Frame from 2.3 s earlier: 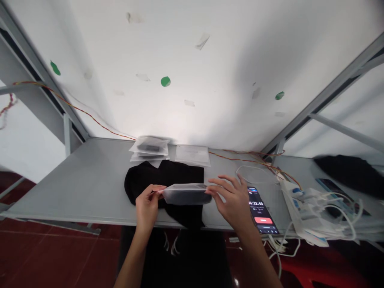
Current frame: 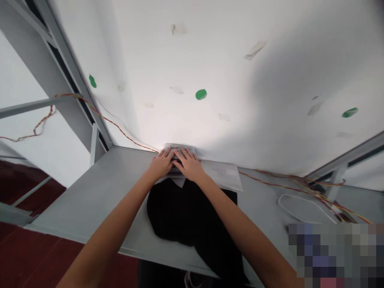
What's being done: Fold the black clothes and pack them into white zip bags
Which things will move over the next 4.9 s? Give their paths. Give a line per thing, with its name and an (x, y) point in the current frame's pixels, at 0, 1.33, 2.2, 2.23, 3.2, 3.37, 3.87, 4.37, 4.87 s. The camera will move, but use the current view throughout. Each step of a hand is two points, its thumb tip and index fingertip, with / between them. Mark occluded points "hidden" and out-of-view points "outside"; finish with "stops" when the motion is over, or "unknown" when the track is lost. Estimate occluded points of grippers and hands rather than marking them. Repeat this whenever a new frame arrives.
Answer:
white ROCKBROS zip bag: (179, 155) (196, 158) stops
black fabric balaclava: (192, 218) (215, 230) (216, 233) (216, 233) (242, 246) (247, 234) (250, 232) (266, 249) (256, 248)
right hand: (175, 161)/(176, 150) (248, 206)/(244, 188) (268, 238)/(261, 235) (266, 233)/(260, 229) (253, 285)/(243, 269) (251, 251)/(251, 234) outside/(246, 255) (270, 242)/(269, 223) (257, 240)/(261, 233)

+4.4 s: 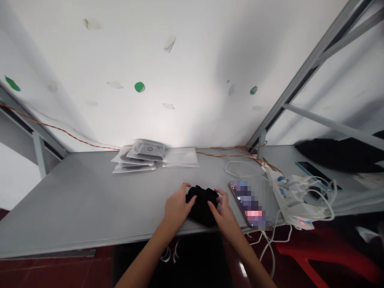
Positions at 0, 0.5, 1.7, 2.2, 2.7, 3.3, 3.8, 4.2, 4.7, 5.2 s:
white ROCKBROS zip bag: (181, 158) (181, 158) (173, 195) (179, 203) (181, 202) (182, 207) (177, 210) (173, 208) (183, 164) (180, 158)
black fabric balaclava: (202, 205) (199, 208) (203, 210) (184, 202) (188, 205) (190, 212) (179, 215) (176, 212) (183, 167) (179, 159)
left hand: (194, 195)/(190, 187) (175, 199)/(176, 193) (187, 208)/(188, 212) (193, 216)/(192, 222) (177, 230)/(184, 229) (170, 236)/(179, 234) (144, 226)/(152, 227) (172, 228)/(171, 206) (183, 175)/(181, 162) (180, 166)/(178, 154)
right hand: (211, 200)/(211, 188) (204, 202)/(209, 197) (197, 204)/(188, 194) (177, 195)/(176, 187) (197, 214)/(197, 195) (190, 231)/(182, 235) (214, 218)/(207, 217) (189, 223)/(186, 204) (184, 171)/(184, 162) (182, 156)/(182, 152)

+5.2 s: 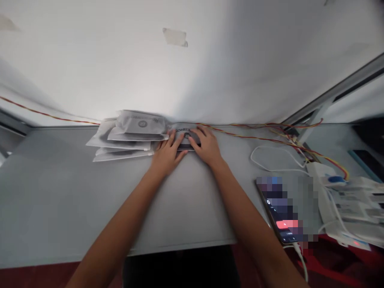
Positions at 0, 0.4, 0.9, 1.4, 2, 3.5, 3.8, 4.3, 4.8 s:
white ROCKBROS zip bag: (186, 138) (186, 136) (186, 137) (186, 136) (186, 137) (176, 210) (178, 212) (183, 210) (180, 213)
black fabric balaclava: (186, 141) (187, 140) (186, 140) (186, 140) (186, 140) (180, 209) (182, 211) (187, 208) (189, 207)
left hand: (187, 151)/(184, 133) (186, 150)/(183, 133) (186, 152)/(183, 136) (186, 152)/(184, 136) (185, 152)/(184, 136) (208, 240)/(214, 237) (201, 237)/(205, 238) (147, 245)/(153, 250) (167, 230)/(165, 207)
right hand: (190, 137)/(190, 129) (191, 138)/(190, 129) (191, 138)/(190, 130) (191, 138)/(190, 129) (191, 137)/(190, 130) (215, 236)/(211, 237) (221, 230)/(213, 235) (224, 206)/(221, 206) (206, 214)/(202, 206)

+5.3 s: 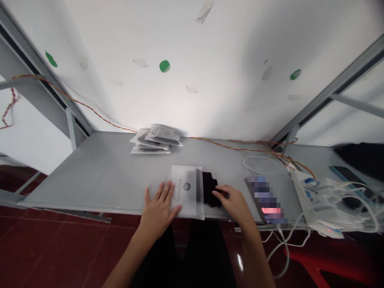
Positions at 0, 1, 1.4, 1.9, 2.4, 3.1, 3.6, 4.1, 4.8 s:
white ROCKBROS zip bag: (187, 191) (187, 151) (208, 154) (199, 147) stops
black fabric balaclava: (206, 189) (215, 185) (215, 185) (213, 188) (202, 194) (183, 187) (187, 200) (190, 195) (181, 186)
left hand: (179, 205)/(177, 185) (171, 192)/(176, 181) (171, 192)/(177, 183) (190, 195)/(193, 186) (179, 192)/(179, 195) (131, 187)/(133, 172) (154, 215)/(156, 218) (175, 170)/(180, 167) (166, 158)/(169, 150)
right hand: (214, 190)/(213, 189) (195, 156)/(193, 147) (196, 165)/(197, 158) (222, 187)/(220, 177) (218, 191)/(213, 182) (217, 193)/(215, 190) (229, 221)/(223, 208) (222, 168)/(215, 158) (182, 159)/(180, 152)

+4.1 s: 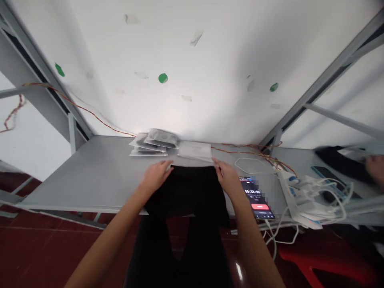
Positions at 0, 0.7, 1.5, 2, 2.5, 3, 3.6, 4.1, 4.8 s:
white ROCKBROS zip bag: (163, 138) (163, 138) (180, 177) (180, 187) (182, 187) (190, 187) (166, 189) (168, 189) (152, 185)
black fabric balaclava: (187, 191) (178, 182) stops
folded black garment: hidden hidden (180, 181) (181, 189) (184, 191) (191, 190) (171, 193) (176, 191) (203, 192)
left hand: (174, 171)/(178, 168) (165, 160)/(167, 153) (160, 188)/(164, 180) (205, 206)/(207, 205) (193, 202)/(194, 202) (160, 191)/(163, 190) (171, 215)/(171, 217) (160, 185)/(160, 186) (136, 179)/(135, 181)
right hand: (216, 168)/(210, 160) (180, 161)/(178, 155) (205, 196)/(202, 186) (206, 203)/(204, 206) (206, 203)/(204, 208) (220, 198)/(220, 207) (205, 178)/(204, 175) (179, 186)/(179, 180) (218, 187)/(223, 182)

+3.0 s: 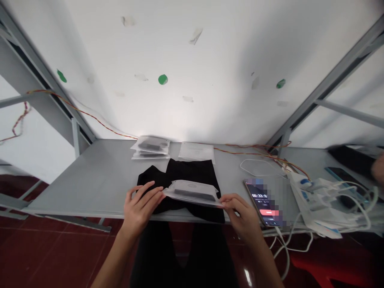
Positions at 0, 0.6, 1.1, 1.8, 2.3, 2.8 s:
white ROCKBROS zip bag: (191, 192) (167, 194) (170, 193) (154, 189) (154, 187) (162, 191)
folded black garment: (193, 194) (172, 197) (178, 195) (206, 196) stops
left hand: (161, 195)/(164, 194) (172, 221)/(172, 224) (161, 189)/(161, 189) (136, 183)/(135, 184) (133, 197)/(130, 201) (133, 192)/(135, 193)
right hand: (224, 203)/(224, 213) (207, 182)/(206, 177) (180, 190)/(181, 183) (222, 191)/(228, 185) (164, 166)/(163, 162) (178, 173)/(176, 173)

